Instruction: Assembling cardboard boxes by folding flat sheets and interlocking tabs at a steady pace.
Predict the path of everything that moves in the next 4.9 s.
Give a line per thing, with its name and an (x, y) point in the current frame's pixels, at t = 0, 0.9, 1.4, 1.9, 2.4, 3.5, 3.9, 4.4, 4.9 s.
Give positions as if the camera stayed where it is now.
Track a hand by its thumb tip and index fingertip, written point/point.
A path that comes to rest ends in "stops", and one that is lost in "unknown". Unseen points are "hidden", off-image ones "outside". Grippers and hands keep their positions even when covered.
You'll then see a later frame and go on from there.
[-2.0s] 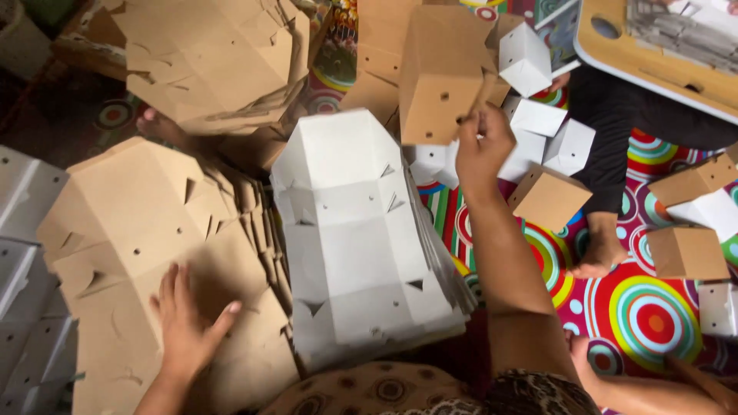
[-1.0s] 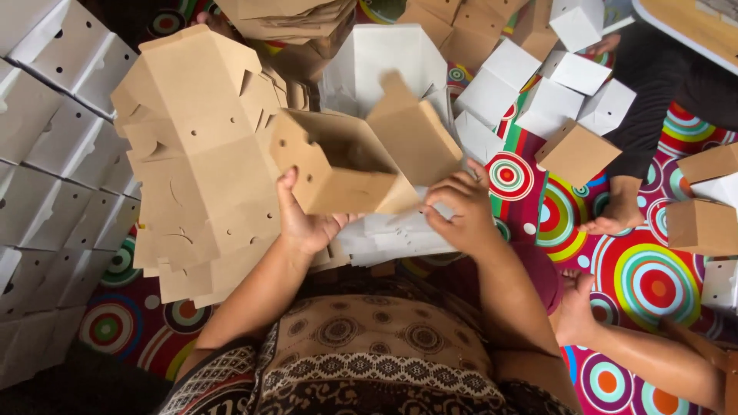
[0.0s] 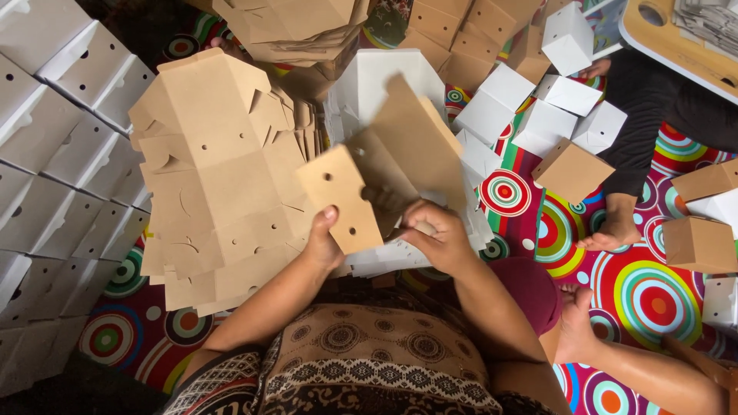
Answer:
brown cardboard box: (381, 179) (362, 144) (361, 141) (369, 147) (267, 130) (216, 178) stops
white cardboard box: (479, 156) (479, 156) (479, 156) (479, 156) (479, 156) (477, 154) (544, 125) (396, 236) (388, 205)
left hand: (329, 204)/(353, 190) (358, 190)/(361, 178) (368, 185)/(364, 186) (354, 176)/(357, 178) (240, 98)/(242, 103) (256, 217)/(234, 180) (351, 203)/(347, 156) (367, 277)/(354, 163) (350, 246)/(342, 175)
right hand: (397, 231)/(406, 230) (400, 197)/(397, 194) (395, 208)/(390, 206) (429, 193)/(430, 197) (310, 238)/(314, 246) (470, 185)/(503, 144) (563, 160)/(546, 158) (449, 221)/(423, 220) (471, 231)/(442, 228)

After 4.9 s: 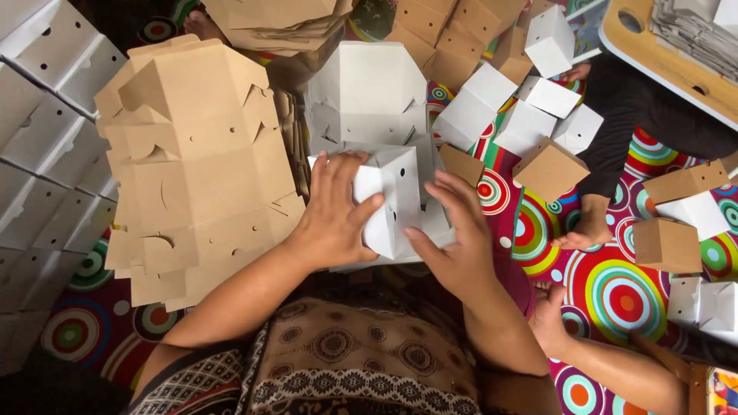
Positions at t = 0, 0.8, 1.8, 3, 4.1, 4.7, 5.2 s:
white cardboard box: (386, 202) (374, 200) (399, 222) (418, 205) (375, 170) (399, 170) (386, 161)
left hand: (346, 243)/(338, 170) (332, 214)/(374, 175) (381, 227)/(394, 218) (345, 202)/(384, 214) (313, 208)/(360, 202) (392, 237)/(401, 215) (371, 190)/(368, 191)
right hand: (466, 230)/(437, 226) (424, 218)/(449, 182) (441, 235)/(429, 223) (531, 195)/(582, 191) (466, 226)/(469, 227) (398, 200)/(399, 201) (469, 184)/(469, 185)

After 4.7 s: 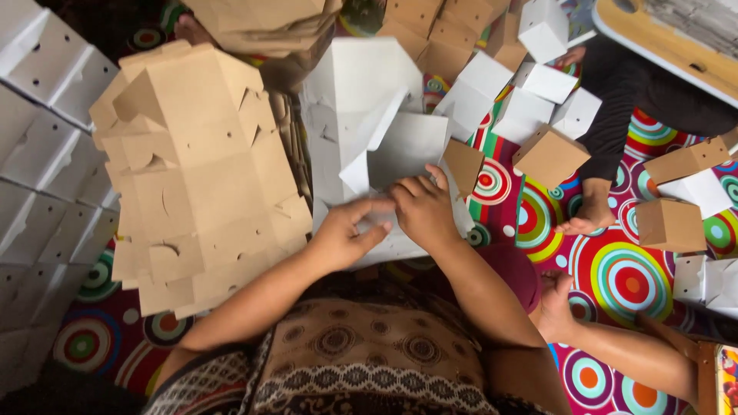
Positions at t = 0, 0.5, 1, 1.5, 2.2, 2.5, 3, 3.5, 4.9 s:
white cardboard box: (392, 161) (379, 153) (397, 163) (382, 155) (411, 135) (386, 137) (377, 125) stops
brown cardboard box: (462, 166) (462, 166) (462, 166) (462, 166) (462, 166) (462, 166) (463, 160) (486, 159) (388, 159)
left hand: (388, 229)/(396, 207) (366, 184)/(363, 185) (360, 152)/(355, 153) (374, 188)/(365, 185) (353, 84)/(341, 85) (310, 99)/(305, 98) (354, 226)/(358, 176) (358, 218)/(359, 165) (320, 208)/(369, 207)
right hand: (393, 192)/(394, 193) (463, 173)/(463, 173) (414, 212)/(418, 205) (400, 203)/(404, 208) (435, 214)/(439, 203) (352, 234)/(340, 215) (483, 156)/(485, 154) (507, 156)/(504, 167) (461, 173)/(460, 172)

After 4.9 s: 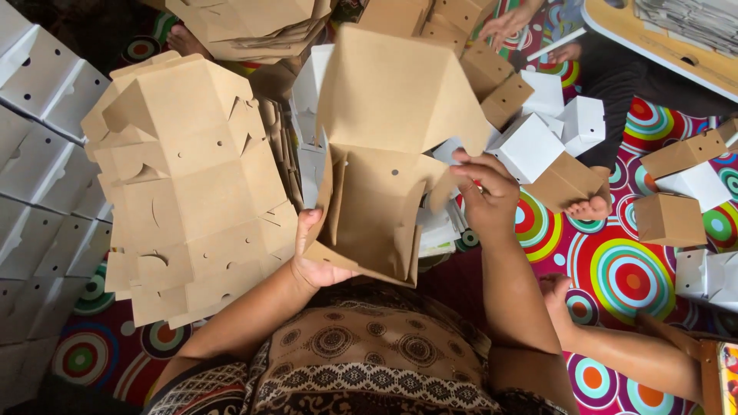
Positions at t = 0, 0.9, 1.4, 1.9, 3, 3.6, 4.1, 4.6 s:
brown cardboard box: (381, 161) (375, 82) (348, 140) (267, 178) (194, 183) stops
white cardboard box: (526, 148) (526, 148) (526, 148) (526, 148) (515, 175) (401, 213) (342, 192) (345, 195)
left hand: (317, 214)/(365, 210) (368, 222)/(370, 212) (329, 176)/(328, 166) (140, 106)/(129, 119) (262, 250)/(243, 204) (378, 281)/(377, 191) (311, 219)/(347, 201) (345, 209)/(358, 210)
right hand: (452, 171)/(452, 171) (382, 167)/(372, 171) (419, 176)/(413, 183) (362, 255)/(355, 258) (498, 208)/(538, 168) (435, 234)/(399, 219) (378, 231)/(374, 207) (399, 209)/(386, 199)

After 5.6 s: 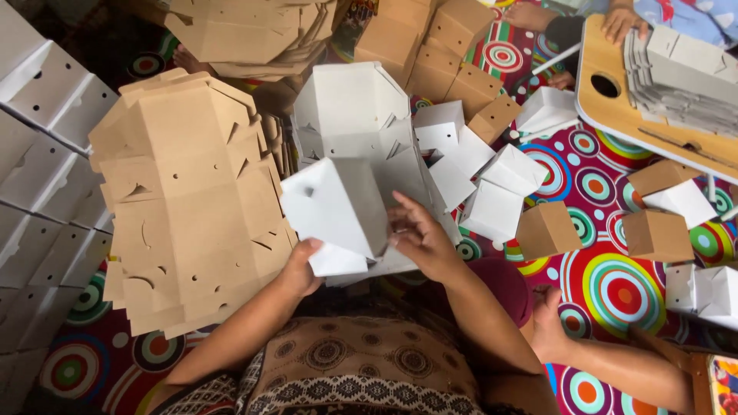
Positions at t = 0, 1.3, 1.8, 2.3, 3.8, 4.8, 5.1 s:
white cardboard box: (334, 213) (380, 182) (373, 171) (370, 175) (355, 138) (384, 147) (384, 147)
left hand: (314, 241)/(341, 235) (307, 222)/(362, 225) (297, 222)/(354, 227) (349, 217)/(374, 207) (300, 112)/(298, 103) (382, 252)/(386, 216) (389, 256)/(404, 219)
right hand: (391, 240)/(395, 192) (441, 216)/(445, 213) (402, 243)/(402, 240) (370, 245)/(384, 217) (358, 240)/(340, 227) (496, 219)/(513, 208) (496, 221)/(506, 216)

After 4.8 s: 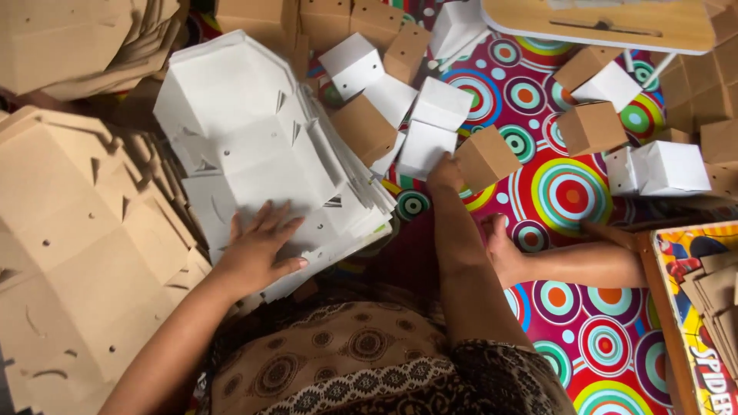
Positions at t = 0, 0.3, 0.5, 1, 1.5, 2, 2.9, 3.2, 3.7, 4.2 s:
white cardboard box: (426, 151) (418, 167) (417, 168) (417, 169) (416, 165) (446, 154) (181, 248) (203, 220) (159, 249) (185, 247)
left hand: (306, 263)/(302, 221) (310, 268)/(314, 224) (318, 275)/(324, 232) (320, 281)/(328, 240) (321, 286)/(329, 247) (314, 289)/(316, 233) (244, 247)/(205, 205) (199, 247)/(215, 214) (179, 258)/(211, 222) (176, 270)/(203, 240)
right hand: (433, 170)/(447, 154) (432, 174)/(440, 166) (415, 197)/(423, 147) (416, 183)/(417, 159) (428, 183)/(413, 156) (466, 159)/(468, 158) (317, 229)/(322, 215) (320, 213)/(320, 209) (295, 239)/(299, 245) (297, 262)/(308, 261)

